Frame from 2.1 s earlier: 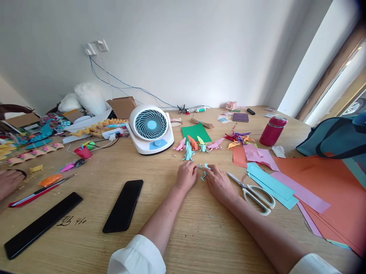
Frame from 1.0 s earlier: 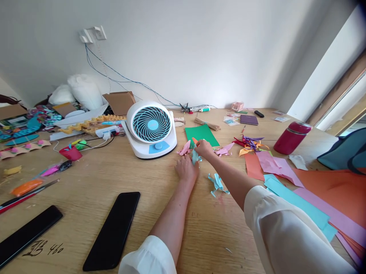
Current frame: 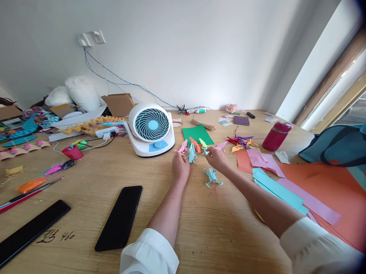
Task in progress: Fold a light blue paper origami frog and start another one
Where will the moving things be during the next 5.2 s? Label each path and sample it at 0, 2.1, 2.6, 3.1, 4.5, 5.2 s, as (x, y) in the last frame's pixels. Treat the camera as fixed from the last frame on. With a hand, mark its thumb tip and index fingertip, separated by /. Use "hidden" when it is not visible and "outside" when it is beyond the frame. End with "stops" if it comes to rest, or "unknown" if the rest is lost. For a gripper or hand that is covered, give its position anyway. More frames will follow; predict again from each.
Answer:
left hand: (183, 158)/(186, 157) (178, 158)/(180, 153) (184, 164)/(187, 161) (206, 191)/(209, 190) (220, 197)/(220, 208) (221, 199)/(220, 208)

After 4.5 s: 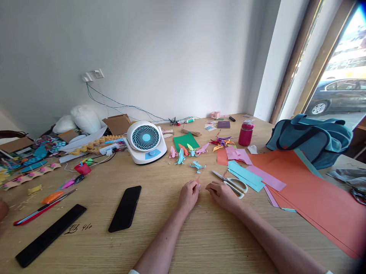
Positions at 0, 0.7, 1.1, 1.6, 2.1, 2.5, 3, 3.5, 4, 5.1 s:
right hand: (210, 189)/(205, 192) (211, 193)/(206, 198) (210, 194)/(206, 198) (209, 196)/(204, 199) (208, 197)/(204, 200) (207, 198)/(203, 202) (207, 199)/(201, 202) (207, 200)/(203, 202) (233, 169)/(229, 170) (313, 164)/(314, 166)

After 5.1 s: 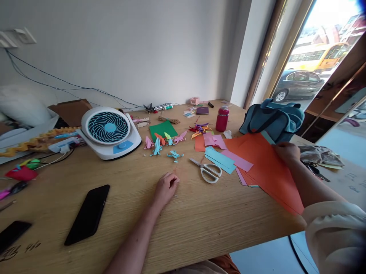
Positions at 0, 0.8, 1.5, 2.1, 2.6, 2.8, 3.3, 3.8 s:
light blue paper sheet: (268, 138) (271, 137) (256, 140) (254, 137) (252, 133) (252, 133) (259, 142) (261, 149)
large orange paper sheet: (268, 166) (268, 166) (260, 167) (261, 168) (263, 170) (262, 171) (269, 177) (269, 177)
right hand: (274, 146)/(275, 147) (265, 146)/(268, 145) (262, 148)/(264, 148) (259, 144)/(263, 147) (262, 139)/(264, 143) (265, 135)/(265, 138) (266, 134)/(265, 129) (264, 137)/(254, 131)

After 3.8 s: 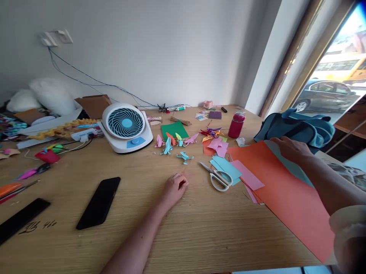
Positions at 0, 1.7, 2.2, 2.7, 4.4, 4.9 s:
light blue paper sheet: (289, 162) (296, 155) (275, 150) (234, 141) (213, 208) (210, 212)
left hand: (186, 183)/(187, 186) (186, 184)/(186, 187) (186, 184)/(187, 187) (188, 189)/(187, 163) (199, 212)/(208, 210) (199, 210)/(209, 207)
right hand: (282, 148)/(271, 140) (292, 128)/(295, 130) unknown

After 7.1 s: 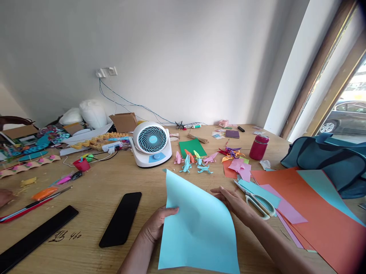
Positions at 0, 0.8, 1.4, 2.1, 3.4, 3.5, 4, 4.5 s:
light blue paper sheet: (198, 227) (209, 228) (197, 220) (192, 225) (196, 215) (195, 226) (196, 227) (194, 215)
left hand: (180, 210)/(186, 207) (187, 195)/(189, 193) (182, 191)/(180, 182) (178, 194)/(175, 189) (186, 208)/(195, 225) (187, 215)/(197, 231) (192, 225)/(198, 241) (197, 207)/(189, 207)

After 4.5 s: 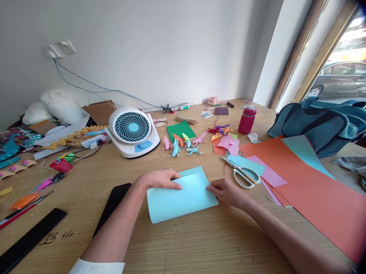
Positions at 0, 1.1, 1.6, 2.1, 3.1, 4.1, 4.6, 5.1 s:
light blue paper sheet: (183, 196) (183, 194) (183, 202) (194, 210) (195, 211) (204, 205) (206, 197) (206, 200)
left hand: (184, 189)/(178, 190) (184, 178)/(182, 178) (184, 183)/(180, 186) (198, 187)/(189, 188) (199, 185)/(190, 191) (195, 188)/(190, 192) (191, 186)/(188, 188) (192, 186)/(187, 189)
right hand: (207, 188)/(218, 196) (209, 187)/(218, 192) (208, 185)/(216, 191) (208, 182)/(217, 189) (209, 185)/(218, 189) (213, 176)/(224, 182) (215, 175)/(226, 180) (215, 174)/(222, 180)

